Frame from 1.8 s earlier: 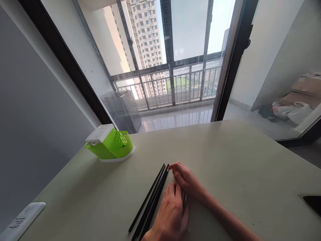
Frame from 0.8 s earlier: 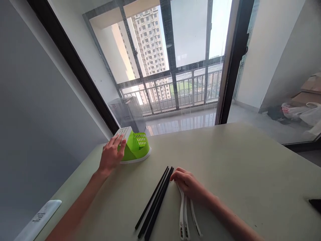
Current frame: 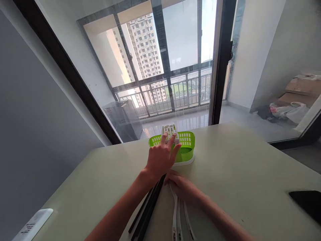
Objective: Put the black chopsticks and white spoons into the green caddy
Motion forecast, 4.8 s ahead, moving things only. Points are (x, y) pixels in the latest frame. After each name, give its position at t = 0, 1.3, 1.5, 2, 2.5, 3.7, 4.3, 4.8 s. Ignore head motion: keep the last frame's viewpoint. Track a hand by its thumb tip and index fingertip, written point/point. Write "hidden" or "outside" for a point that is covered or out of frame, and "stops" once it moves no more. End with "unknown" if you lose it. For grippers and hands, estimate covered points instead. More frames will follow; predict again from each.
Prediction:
pair of black chopsticks: (143, 206) (143, 206) (145, 200) (140, 181) (136, 181) (150, 191) (158, 230) (158, 223)
left hand: (179, 145)/(175, 135) (153, 198)/(146, 197) (153, 198)/(146, 196) (141, 185)/(141, 183) (138, 181)/(139, 181) (151, 192)/(148, 195) outside/(151, 229) (154, 229)/(148, 232)
right hand: (171, 182)/(166, 187) (176, 165)/(177, 170) (179, 162)/(182, 168) (179, 162)/(182, 169) (178, 163)/(181, 169) (173, 168)/(174, 173) (174, 166)/(175, 172) (175, 165)/(177, 172)

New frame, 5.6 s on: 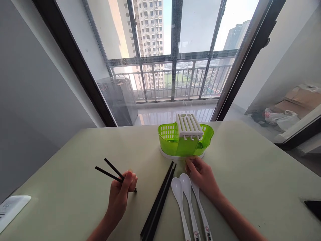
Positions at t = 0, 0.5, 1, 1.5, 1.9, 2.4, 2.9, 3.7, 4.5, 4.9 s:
pair of black chopsticks: (119, 177) (131, 178) (145, 183) (147, 179) (143, 175) (145, 178) (150, 181) (154, 179) (155, 178) (162, 122)
left hand: (129, 172)/(123, 189) (140, 176)/(132, 191) (146, 187)/(149, 190) (146, 184)/(149, 192) (145, 183)/(148, 192) (148, 186)/(156, 187) (152, 191)/(162, 185) (157, 192)/(155, 194) (158, 193)/(159, 192) (154, 192)/(156, 176)
right hand: (187, 160)/(186, 166) (163, 177)/(160, 165) (132, 178)/(136, 192) (130, 177)/(139, 192) (128, 172)/(132, 184) (132, 166)/(133, 179) (140, 168)/(142, 181) (149, 169)/(150, 177) (146, 168)/(154, 173) (186, 65)/(194, 80)

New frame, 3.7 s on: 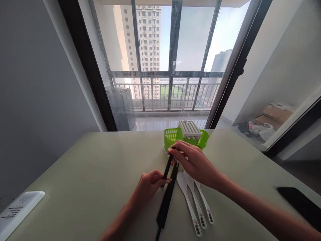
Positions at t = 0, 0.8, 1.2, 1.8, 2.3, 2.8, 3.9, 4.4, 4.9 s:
pair of black chopsticks: (168, 168) (168, 167) (182, 118) (176, 128) stops
left hand: (169, 180)/(166, 182) (169, 182)/(169, 183) (167, 179)/(166, 169) (160, 166)/(162, 174) (158, 164)/(160, 173) (154, 160)/(155, 169) (158, 163)/(157, 173) stops
right hand: (171, 151)/(171, 158) (170, 149)/(174, 154) (198, 87)/(201, 95) (177, 113)/(179, 116) (170, 128)/(169, 127) (170, 200)/(173, 205) (169, 214)/(174, 216) (167, 214)/(172, 215) (166, 218)/(172, 219)

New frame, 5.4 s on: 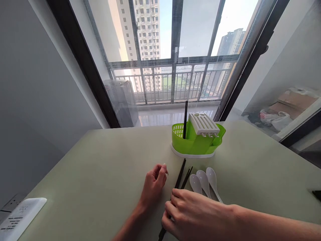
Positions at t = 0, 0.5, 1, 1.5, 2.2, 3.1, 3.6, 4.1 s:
pair of black chopsticks: (174, 194) (181, 168) (182, 157) (176, 158) hidden (174, 165) (175, 161) (195, 96)
right hand: (172, 219)/(175, 222) (169, 187)/(174, 194) (179, 175)/(182, 181) (174, 146)/(185, 149) (173, 158)/(165, 164) (161, 157)/(157, 155) (174, 154)/(175, 162) (200, 78)/(198, 88)

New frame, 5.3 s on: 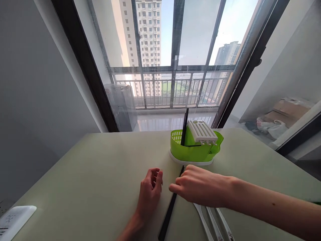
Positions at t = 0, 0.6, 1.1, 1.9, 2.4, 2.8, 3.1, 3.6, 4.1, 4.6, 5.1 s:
pair of black chopsticks: (172, 202) (172, 202) (172, 202) (172, 202) (172, 202) (166, 202) (165, 201) (170, 200) (186, 172) (181, 172) (174, 171)
left hand: (163, 171)/(163, 174) (164, 173)/(166, 177) (165, 173)/(166, 179) (165, 174)/(166, 180) (164, 173)/(165, 178) (161, 172)/(163, 178) (157, 169)/(160, 176) (157, 169)/(160, 178) (172, 185)/(177, 192) (176, 187)/(181, 190) (175, 185)/(180, 188)
right hand: (186, 185)/(184, 195) (195, 145)/(193, 143) (186, 121)/(187, 123) (176, 128)/(177, 127) (181, 201)/(181, 208) (167, 203)/(169, 207) (165, 198)/(168, 203) (170, 199)/(175, 205) (185, 178)/(186, 179) (181, 165)/(188, 169) (170, 156)/(174, 162)

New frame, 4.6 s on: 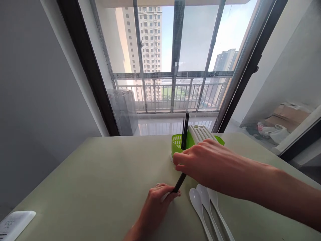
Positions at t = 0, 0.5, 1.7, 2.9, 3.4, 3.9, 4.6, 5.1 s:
pair of black chopsticks: (183, 177) (175, 175) (180, 132) stops
white spoon: (201, 214) (201, 214) (201, 214) (201, 214) (201, 214) (203, 218) (200, 132) (196, 136)
left hand: (178, 192)/(182, 195) (177, 190)/(181, 193) (166, 180)/(169, 184) (171, 188)/(155, 199) (180, 191)/(175, 195) (198, 193)/(194, 198) (183, 129)/(180, 123) (187, 137)/(189, 132)
right hand: (182, 169)/(189, 173) (171, 160)/(176, 166) (181, 116)/(181, 113) (213, 176)/(208, 177) (212, 181)/(207, 182) (218, 175)/(210, 177) (221, 176)/(215, 181) (219, 176)/(213, 181)

